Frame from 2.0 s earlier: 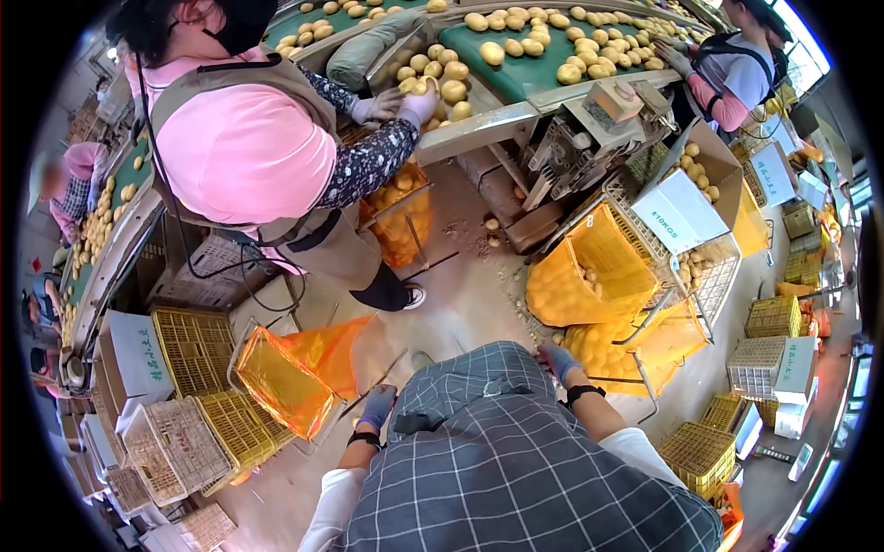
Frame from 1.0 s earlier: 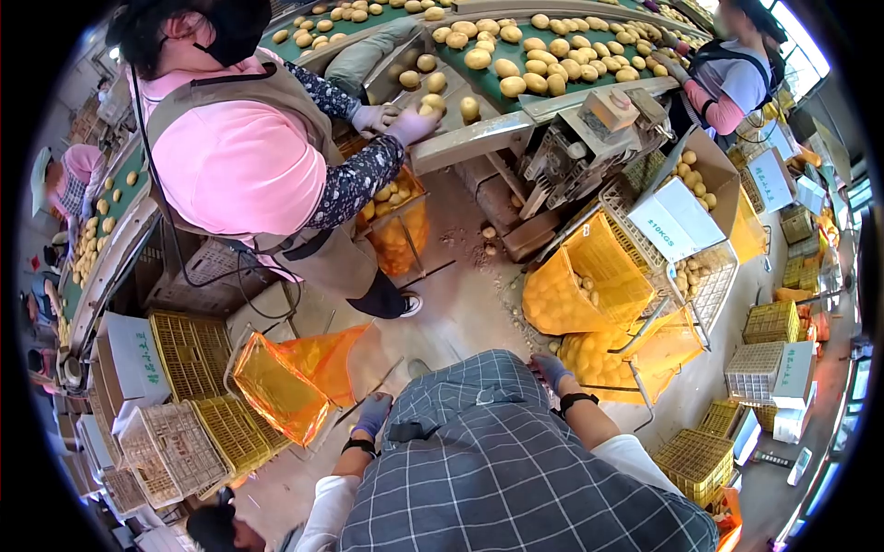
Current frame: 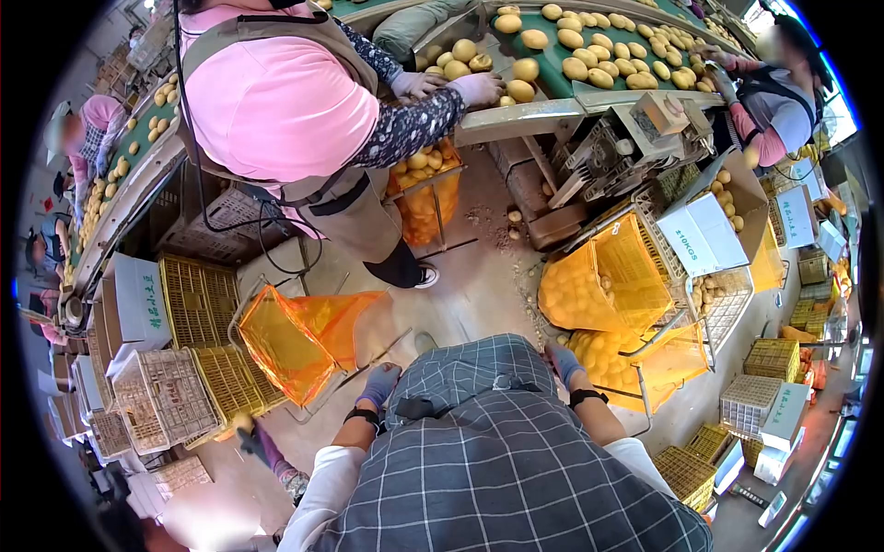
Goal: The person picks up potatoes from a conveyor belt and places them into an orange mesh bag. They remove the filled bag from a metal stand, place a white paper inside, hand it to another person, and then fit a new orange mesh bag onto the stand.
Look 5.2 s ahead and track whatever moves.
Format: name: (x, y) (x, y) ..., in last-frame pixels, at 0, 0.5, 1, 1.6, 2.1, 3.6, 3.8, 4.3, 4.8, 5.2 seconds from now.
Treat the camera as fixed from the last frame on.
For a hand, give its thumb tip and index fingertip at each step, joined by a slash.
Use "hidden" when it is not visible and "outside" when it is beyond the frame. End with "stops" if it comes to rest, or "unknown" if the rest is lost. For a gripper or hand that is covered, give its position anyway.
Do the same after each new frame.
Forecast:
left hand: (398, 370)/(397, 378) (408, 372)/(409, 379) (431, 392)/(433, 392) (402, 317)/(403, 322) (399, 326)/(401, 331) (403, 325)/(403, 328) (401, 330)/(400, 332) (399, 329)/(399, 332) (392, 332)/(390, 337) (380, 352)/(381, 354)
right hand: (547, 349)/(544, 357) (557, 350)/(552, 355) (581, 351)/(580, 355) (567, 344)/(566, 351) (566, 341)/(562, 338) (559, 332)/(556, 335) (556, 330)/(554, 332) (552, 325)/(553, 330) (503, 276)/(503, 278) (467, 296)/(470, 298)

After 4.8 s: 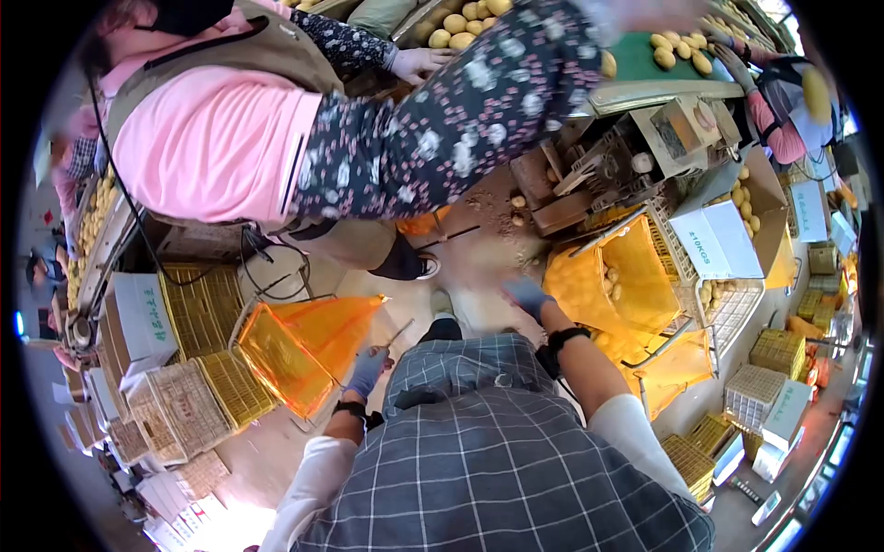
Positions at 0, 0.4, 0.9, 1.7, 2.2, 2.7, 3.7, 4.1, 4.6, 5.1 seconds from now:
orange mesh bag of potatoes: (421, 219) (421, 219) (421, 219) (421, 219) (401, 193) (499, 337) (463, 454) (439, 445) (429, 426) (374, 509)
metal bag stand: (439, 226) (439, 226) (439, 226) (422, 197) (424, 260) (484, 311) (472, 453) (440, 450) (430, 431) (432, 405)
left hand: (387, 350)/(386, 355) (377, 366)/(378, 367) (381, 332)/(385, 332) (383, 104)/(370, 98) (370, 145)/(360, 151) (495, 327)/(478, 330) (493, 505)/(498, 498) (488, 499)/(484, 495) (475, 471)/(482, 466) (489, 465)/(499, 454)
right hand: (501, 289)/(502, 289) (464, 307)/(468, 308) (449, 221)/(447, 216) (423, 178)/(421, 180) (443, 229)/(441, 249) (535, 368)/(540, 378) (447, 468)/(456, 457) (384, 462)/(384, 444) (394, 408)/(406, 405) (388, 356)/(390, 351)

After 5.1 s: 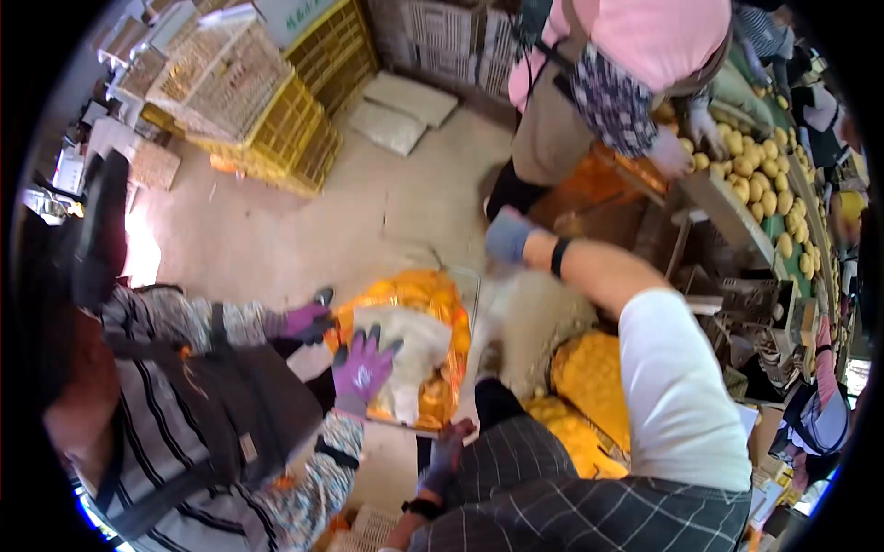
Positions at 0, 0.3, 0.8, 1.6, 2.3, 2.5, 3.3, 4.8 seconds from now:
metal bag stand: (439, 324) (453, 285) (448, 305) (434, 340) (430, 328) (431, 305) stops
left hand: (457, 425)/(470, 424) (462, 430)/(469, 429) (468, 443)/(473, 448) (461, 434)/(468, 436) (353, 397)/(332, 383) (440, 526)/(440, 525) outside outside
right hand: (506, 244)/(508, 243) (501, 245)/(501, 244) (504, 252)/(506, 250) (436, 256)/(454, 253) (511, 332)/(508, 339) (519, 347)/(513, 345) (396, 459)/(404, 458) outside

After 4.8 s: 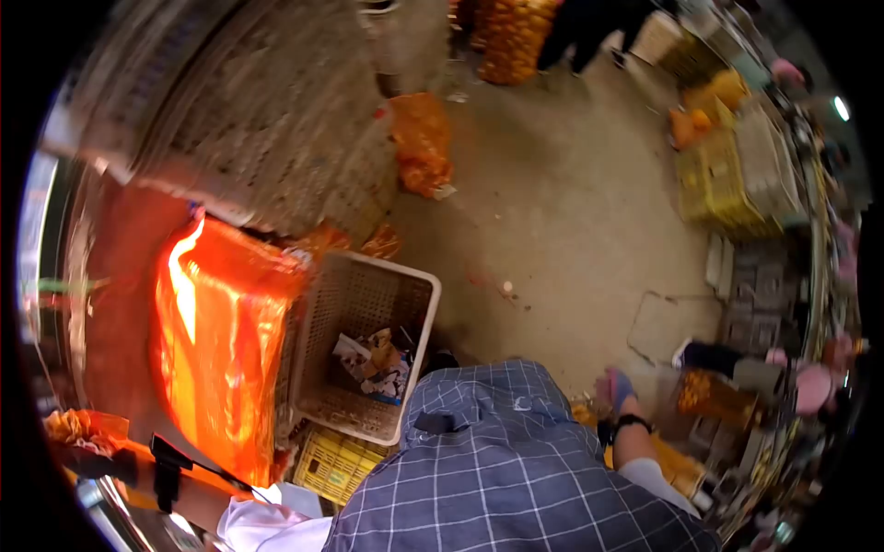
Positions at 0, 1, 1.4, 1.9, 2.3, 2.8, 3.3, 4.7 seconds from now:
empty orange mesh bag: (90, 435) (735, 341) (756, 335) (761, 333) (754, 320) (753, 310) (753, 307) (745, 332)
left hand: (124, 375)/(122, 372) (736, 359)/(732, 355) (761, 334)/(756, 329) (763, 328)/(762, 325) (751, 311)/(750, 310) (758, 298)/(753, 296) (758, 289)/(751, 286) (730, 354)/(722, 356)
right hand: (609, 366)/(606, 374) (724, 374)/(718, 369) (753, 369)/(750, 368) (753, 345)/(752, 343) (753, 335)/(752, 332) (757, 309)/(755, 303) (760, 304)/(757, 299) (747, 361)/(744, 362)

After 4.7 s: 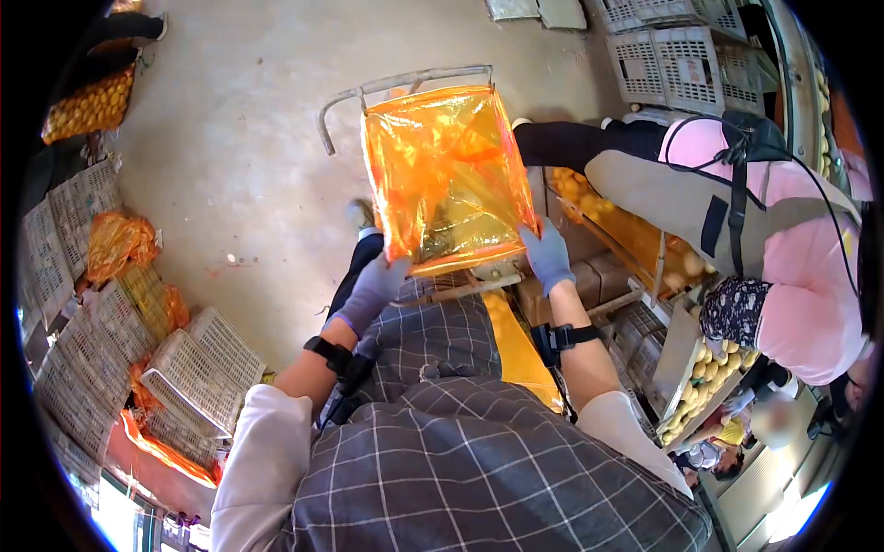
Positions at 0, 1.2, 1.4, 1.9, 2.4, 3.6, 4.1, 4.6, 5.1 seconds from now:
metal bag stand: (435, 200) (409, 184) (424, 185) (458, 209) (458, 209) (499, 82) (497, 13) outside (485, 18)
empty orange mesh bag: (447, 179) (450, 182) (463, 175) (522, 173) (522, 173) (526, 65) (521, 7) (531, 1) (518, 7)
left hand: (410, 262)/(404, 263) (274, 313)/(278, 312) (251, 312)/(257, 309) (254, 253)/(262, 241) (296, 255)/(304, 238) (444, 121)/(454, 133) (460, 41)/(453, 48) (481, 57)/(450, 48) (436, 171)/(407, 165)
right hand: (522, 228)/(528, 222) (490, 271)/(476, 266) (482, 267)/(469, 259) (521, 268)/(500, 301) (539, 366)/(504, 368) (555, 356)/(552, 360) (525, 360)/(519, 364) (510, 322)/(504, 317) (512, 320)/(505, 320)

